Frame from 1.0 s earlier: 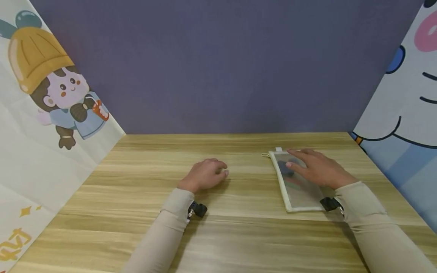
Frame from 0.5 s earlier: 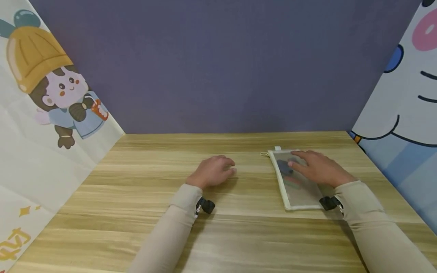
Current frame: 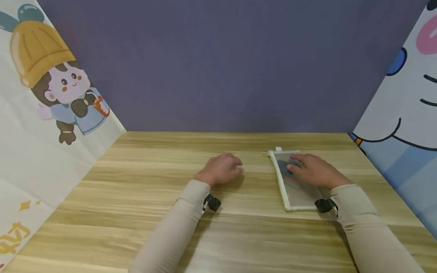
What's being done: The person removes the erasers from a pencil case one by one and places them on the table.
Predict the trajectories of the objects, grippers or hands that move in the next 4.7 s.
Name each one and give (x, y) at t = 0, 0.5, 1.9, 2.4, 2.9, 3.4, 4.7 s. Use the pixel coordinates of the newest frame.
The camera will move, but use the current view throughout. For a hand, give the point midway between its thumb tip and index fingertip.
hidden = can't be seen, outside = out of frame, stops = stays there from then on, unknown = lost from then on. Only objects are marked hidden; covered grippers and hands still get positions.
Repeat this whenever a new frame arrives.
left hand: (245, 167) (251, 164) (268, 156) (270, 154) (270, 153) (268, 156) (268, 159)

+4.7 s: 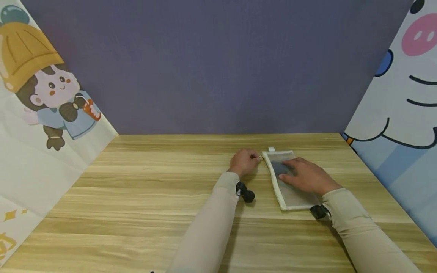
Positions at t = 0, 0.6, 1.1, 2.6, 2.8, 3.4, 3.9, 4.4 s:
left hand: (262, 160) (264, 161) (263, 161) (263, 164) (263, 165) (265, 167) (266, 170) (266, 171)

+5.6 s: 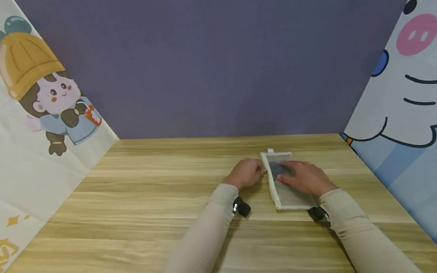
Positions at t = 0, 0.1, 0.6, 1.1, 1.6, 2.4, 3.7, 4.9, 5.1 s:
left hand: (266, 174) (266, 174) (265, 180) (267, 184) (265, 182) (266, 182) (267, 197) (269, 209) (269, 209)

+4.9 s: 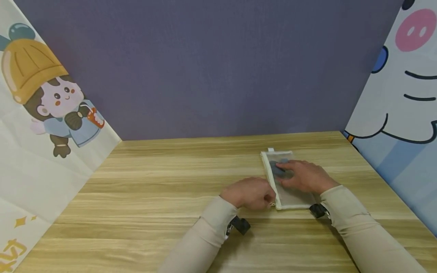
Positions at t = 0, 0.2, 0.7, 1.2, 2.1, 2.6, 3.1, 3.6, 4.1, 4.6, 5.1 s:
right hand: (280, 173) (280, 173) (279, 172) (276, 170) (275, 171) (280, 168) (285, 161) (290, 155) (287, 151) (289, 157) (291, 162)

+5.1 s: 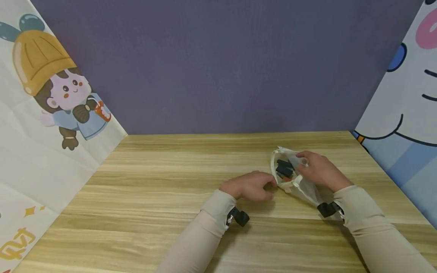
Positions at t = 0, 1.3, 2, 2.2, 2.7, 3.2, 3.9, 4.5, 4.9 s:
left hand: (278, 193) (277, 191) (275, 185) (275, 183) (272, 178) (272, 173) (273, 175) (276, 172) (279, 173)
right hand: (299, 161) (305, 160) (299, 162) (299, 162) (299, 161) (300, 162) (301, 169) stops

